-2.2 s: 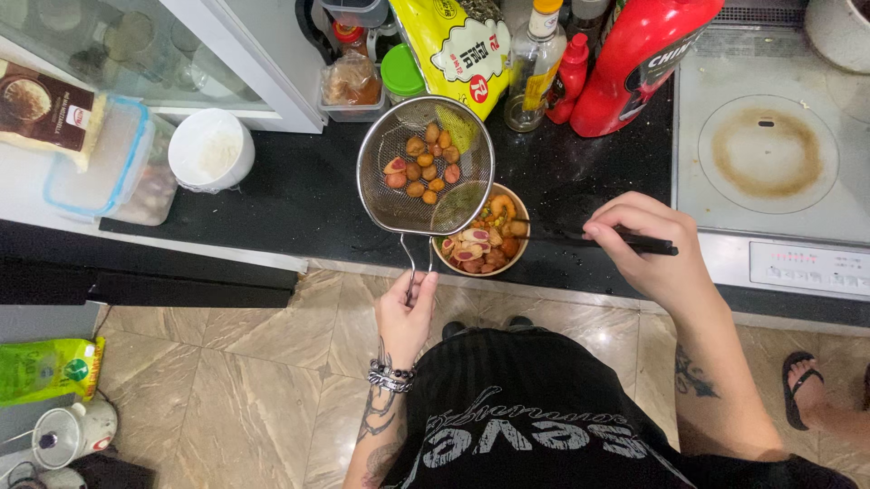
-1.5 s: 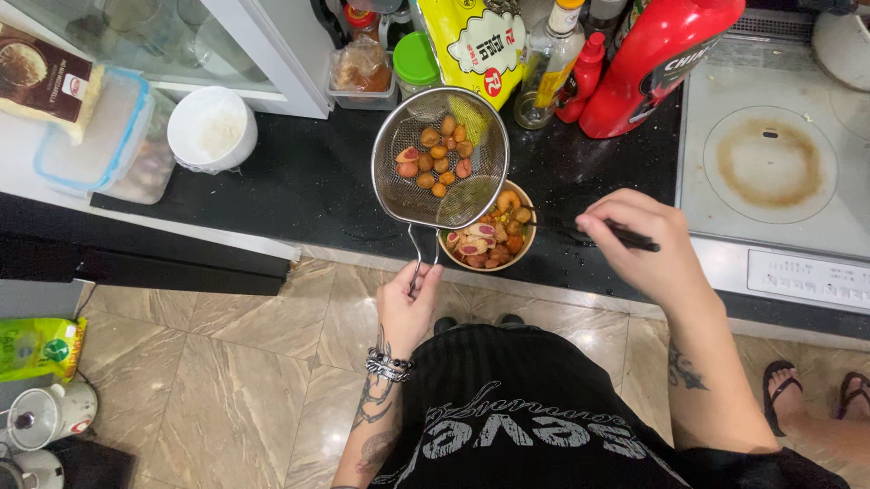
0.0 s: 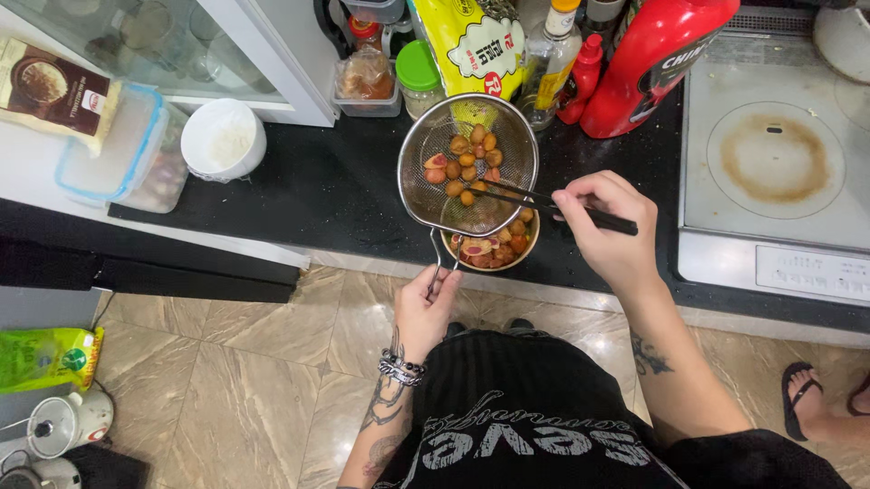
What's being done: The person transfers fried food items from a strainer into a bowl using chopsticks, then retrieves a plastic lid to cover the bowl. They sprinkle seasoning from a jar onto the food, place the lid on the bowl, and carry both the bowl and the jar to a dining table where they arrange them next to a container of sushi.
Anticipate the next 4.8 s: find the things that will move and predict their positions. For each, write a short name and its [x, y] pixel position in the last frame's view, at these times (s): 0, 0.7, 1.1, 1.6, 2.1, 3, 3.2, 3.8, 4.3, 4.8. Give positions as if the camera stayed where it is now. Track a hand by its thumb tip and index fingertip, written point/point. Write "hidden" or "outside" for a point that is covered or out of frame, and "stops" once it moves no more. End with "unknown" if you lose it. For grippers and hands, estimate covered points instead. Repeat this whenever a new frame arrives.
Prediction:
metal mesh strainer: [468, 164] [477, 168] [472, 169] [469, 167] [432, 159] [442, 164] [453, 165] [444, 164] [433, 160] [448, 164]
pair of black chopsticks: [555, 205] [577, 202] [572, 203] [559, 200] [651, 226] [582, 206] [545, 211] [598, 211] [603, 236] [536, 212]
golden fried ball: hidden hidden hidden hidden hidden hidden [472, 179] [484, 181] [513, 216] hidden
left hand: [457, 275]/[456, 281] [460, 276]/[455, 284] [455, 277]/[452, 285] [452, 277]/[448, 283] [433, 268]/[430, 279] [438, 273]/[437, 282] [443, 275]/[441, 284] [442, 271]/[440, 280] [434, 267]/[434, 279] [440, 275]/[440, 284]
right hand: [562, 194]/[565, 196] [590, 187]/[580, 192] [587, 183]/[580, 193] [570, 192]/[566, 198] [671, 200]/[657, 213] [621, 195]/[603, 211] [564, 201]/[556, 208] [646, 192]/[628, 206] [625, 218]/[611, 228] [553, 199]/[546, 203]

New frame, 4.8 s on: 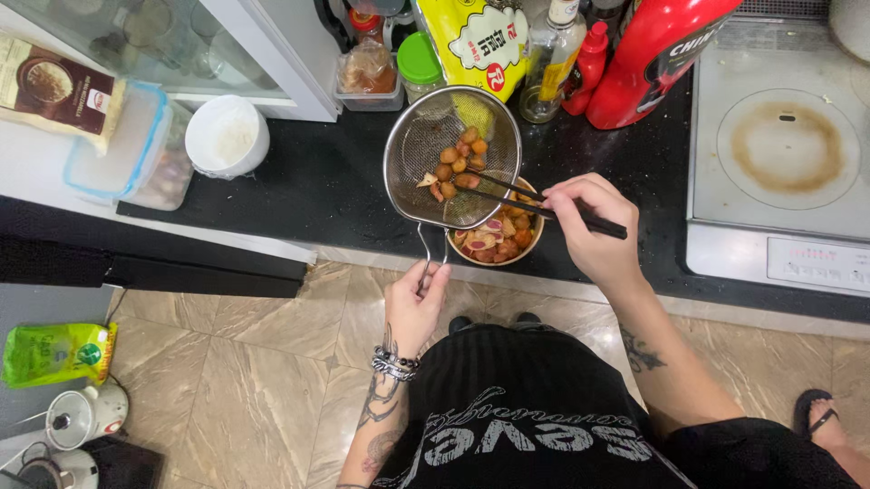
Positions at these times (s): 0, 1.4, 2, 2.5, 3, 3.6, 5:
metal mesh strainer: [451, 158] [441, 159] [452, 159] [464, 167] [411, 161] stops
pair of black chopsticks: [541, 205] [627, 235] [586, 201] [540, 203] [553, 210] [564, 214] [523, 224]
left hand: [445, 269]/[445, 279] [442, 267]/[442, 278] [447, 271]/[445, 277] [453, 275]/[449, 287] [426, 268]/[429, 284] [434, 266]/[438, 276] [432, 277]/[435, 287]
right hand: [558, 193]/[551, 196] [644, 214]/[639, 222] [606, 186]/[592, 206] [550, 198]/[548, 199] [574, 203]/[565, 214] [590, 201]/[572, 219] [543, 222]/[534, 234]

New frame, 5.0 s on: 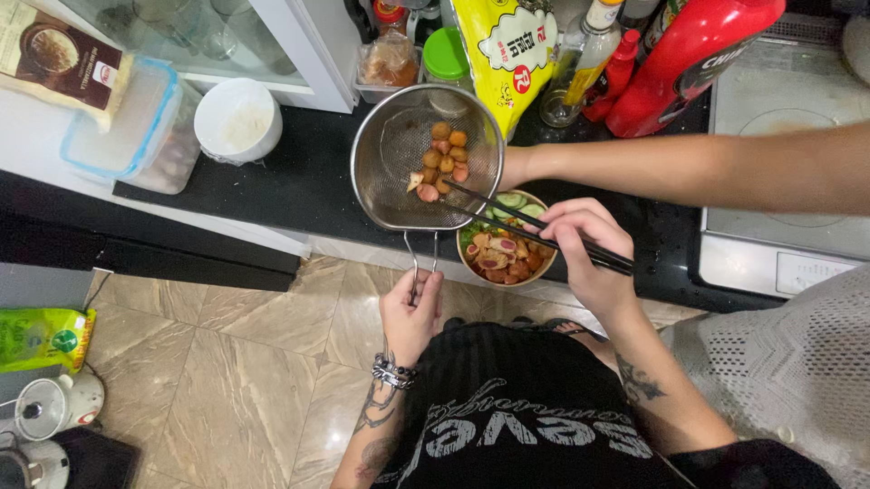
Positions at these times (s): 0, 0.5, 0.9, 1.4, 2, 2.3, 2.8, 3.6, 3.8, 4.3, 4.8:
metal mesh strainer: [427, 158] [432, 154] [452, 152] [449, 132] [463, 157] [461, 160] [442, 154] [446, 169] [456, 172] [440, 167] [435, 162]
pair of black chopsticks: [538, 228] [555, 230] [564, 224] [576, 201] [539, 221] [544, 224] [630, 264] [585, 236] [539, 219] [601, 224] [632, 257]
golden fried ball: hidden hidden hidden hidden [467, 184] [466, 189] [535, 213] hidden hidden hidden hidden
golden fried ball: hidden hidden hidden hidden hidden hidden hidden hidden [470, 186] [488, 195] [525, 234]
left hand: [438, 277]/[440, 287] [442, 275]/[444, 284] [476, 264]/[477, 269] [473, 237]/[476, 244] [465, 269]/[466, 278] [462, 274]/[465, 281] [453, 261]/[453, 273] [452, 278]/[454, 287] [460, 282]/[461, 292] [455, 275]/[456, 286] [451, 270]/[454, 282]
right hand: [559, 227]/[548, 239] [603, 226]/[576, 238] [617, 262]/[598, 260] [608, 226]/[597, 230] [553, 211]/[544, 218] [562, 215]/[554, 220] [677, 252]/[651, 261] [623, 225]/[603, 237] [546, 219]/[546, 219] [645, 207]/[628, 222] [664, 238]/[647, 253]

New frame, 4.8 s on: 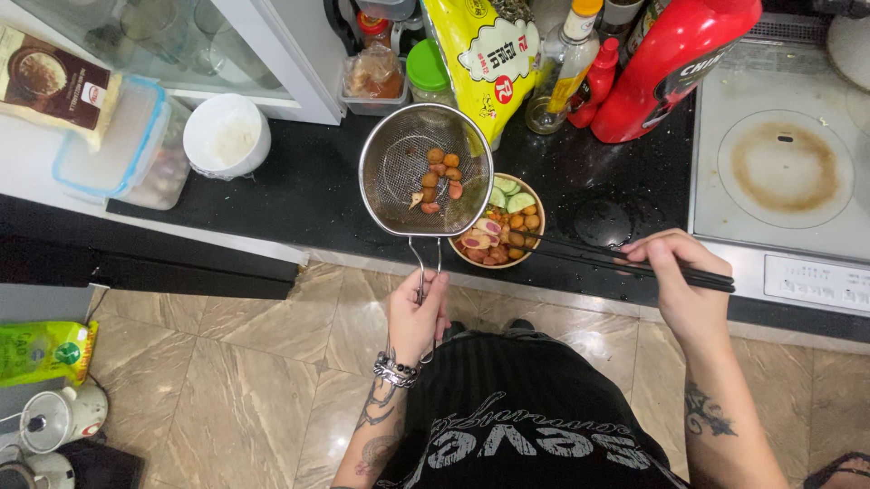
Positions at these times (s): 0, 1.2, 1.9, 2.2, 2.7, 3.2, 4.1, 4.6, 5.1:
metal mesh strainer: [426, 170] [439, 168] [439, 168] [443, 170] [396, 164] [408, 165] [434, 170] [415, 163] [392, 162]
pair of black chopsticks: [623, 261] [538, 217] [518, 237] [515, 226] [628, 243] [607, 261] [522, 222] [586, 219] [558, 261]
pink fried sausage piece: hidden hidden hidden hidden [406, 202] [417, 203] [438, 209] [465, 203] [473, 250]
left hand: [444, 277]/[448, 289] [453, 282]/[454, 291] [457, 282]/[458, 291] [458, 285]/[459, 294] [428, 271]/[432, 281] [432, 274]/[436, 284] [448, 284]/[449, 295] [438, 275]/[442, 284] [422, 270]/[426, 281]
right hand: [654, 241]/[638, 256] [562, 196]/[544, 213] [525, 227]/[518, 228] [519, 228]/[513, 222] [656, 220]/[635, 232] [637, 240]/[617, 255] [529, 209]/[524, 212] [635, 195]/[616, 207] [578, 251]/[570, 264]

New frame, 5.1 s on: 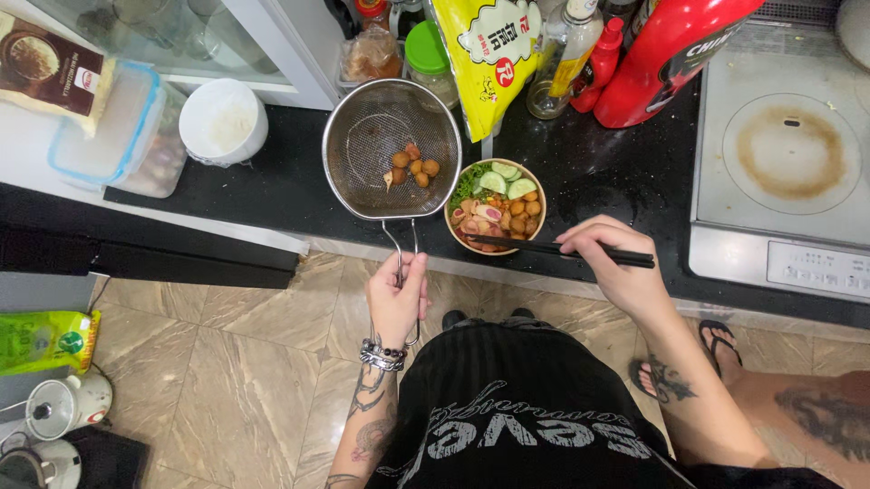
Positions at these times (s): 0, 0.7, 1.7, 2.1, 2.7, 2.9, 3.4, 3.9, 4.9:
metal mesh strainer: [391, 149] [391, 155] [379, 160] [384, 162] [392, 163] [394, 163] [444, 162] [493, 168] [498, 174]
pair of black chopsticks: [559, 249] [556, 247] [575, 252] [571, 236] [566, 226] [575, 221] [576, 204] [568, 221] [583, 233]
left hand: [422, 258]/[426, 269] [420, 262]/[425, 271] [411, 267]/[416, 277] [418, 270]/[420, 280] [422, 271]/[425, 281] [425, 270]/[428, 283] [445, 276]/[443, 278] [458, 277]/[450, 274] [455, 281]/[449, 274]
right hand: [579, 239]/[571, 252] [569, 233]/[565, 248] [595, 246]/[588, 255] [596, 222]/[584, 238] [586, 216]/[579, 225] [594, 207]/[585, 220] [610, 191]/[596, 204] [586, 214]/[579, 218] [605, 222]/[592, 233]

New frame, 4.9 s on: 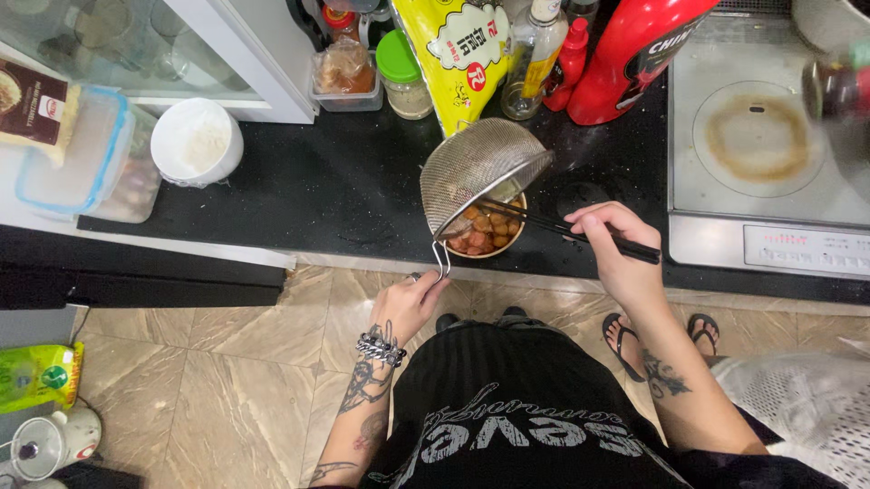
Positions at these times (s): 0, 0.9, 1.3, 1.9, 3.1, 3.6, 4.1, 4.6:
metal mesh strainer: [480, 177] [466, 168] [459, 163] [450, 160] [451, 170] [434, 172] [444, 177] [416, 170]
pair of black chopsticks: [567, 230] [584, 235] [587, 237] [559, 248] [551, 226] [564, 239] [551, 225] [582, 223]
left hand: [445, 285]/[438, 279] [437, 278]/[430, 274] [436, 275]/[429, 269] [432, 274]/[425, 270] [432, 280]/[426, 280] [424, 281]/[417, 280] [426, 289]/[417, 289] [418, 281]/[409, 284]
right hand: [587, 217]/[575, 229] [615, 220]/[599, 235] [617, 223]/[603, 237] [575, 233]/[570, 248] [568, 218]/[560, 223] [592, 219]/[577, 236] [573, 213]/[562, 220] [617, 208]/[604, 218]

